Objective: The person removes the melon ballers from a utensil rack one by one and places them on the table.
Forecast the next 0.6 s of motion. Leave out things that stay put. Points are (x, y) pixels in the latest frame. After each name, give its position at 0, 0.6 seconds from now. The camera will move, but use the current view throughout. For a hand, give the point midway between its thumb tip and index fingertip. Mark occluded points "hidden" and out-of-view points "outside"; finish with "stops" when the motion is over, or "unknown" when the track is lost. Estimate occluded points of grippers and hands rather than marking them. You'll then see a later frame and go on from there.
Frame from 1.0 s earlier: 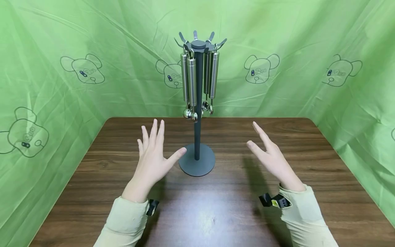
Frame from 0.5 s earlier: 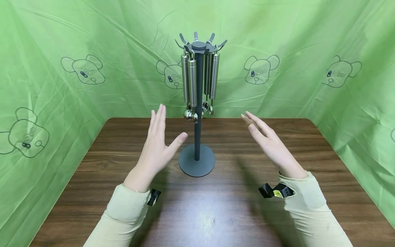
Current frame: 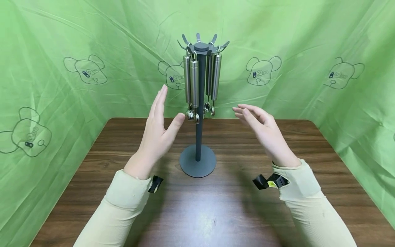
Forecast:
left hand: (172, 98) (175, 68)
right hand: (240, 107) (233, 93)

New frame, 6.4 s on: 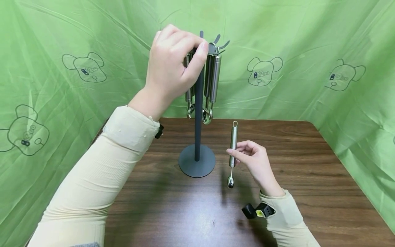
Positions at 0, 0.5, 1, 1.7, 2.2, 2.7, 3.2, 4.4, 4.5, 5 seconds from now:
small steel melon baller: (233, 154) (231, 163) (228, 170) (224, 179) (224, 182) stops
left hand: (203, 45) (198, 43) (193, 41) (195, 43) (196, 45) (198, 45) (197, 45) (197, 43) (196, 42) (197, 39)
right hand: (230, 150) (228, 159) (225, 166) (222, 174) (221, 177) (221, 178) (221, 178) (221, 172) (223, 169) (225, 164)

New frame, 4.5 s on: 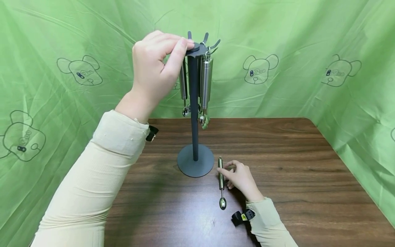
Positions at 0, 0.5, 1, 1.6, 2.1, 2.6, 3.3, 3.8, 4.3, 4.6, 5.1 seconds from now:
small steel melon baller: (205, 91) (205, 91) (205, 91) (205, 91) (205, 91) (205, 91) (195, 90) (191, 91) (191, 92) (190, 91) (199, 103)
right hand: (220, 169) (223, 163) (221, 163) (223, 148) (219, 132) (208, 115) (196, 102) (190, 99) (191, 101) (193, 101) (201, 111)

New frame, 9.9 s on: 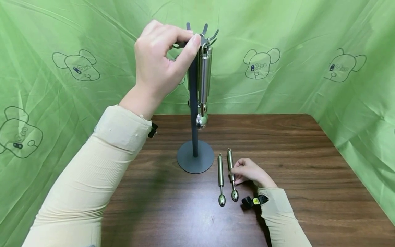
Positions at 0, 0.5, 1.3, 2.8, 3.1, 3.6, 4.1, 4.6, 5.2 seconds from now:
large steel melon baller: (204, 86) (204, 86) (204, 86) (204, 86) (204, 86) (204, 86) (204, 86) (204, 86) (192, 84)
left hand: (195, 38) (194, 32) (193, 32) (187, 30) (184, 29) (181, 29) stops
right hand: (231, 173) (231, 175) (232, 174) (233, 161) (228, 155) (216, 131) (206, 100) (197, 92) (192, 93)

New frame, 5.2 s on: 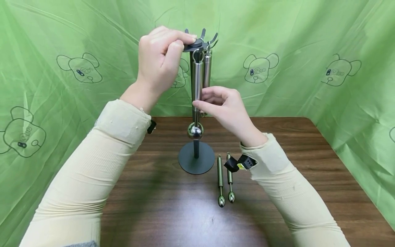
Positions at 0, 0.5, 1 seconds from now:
large steel melon baller: (197, 94) (199, 92) (215, 98)
left hand: (184, 38) (186, 37) (195, 41)
right hand: (194, 99) (197, 97) (212, 103)

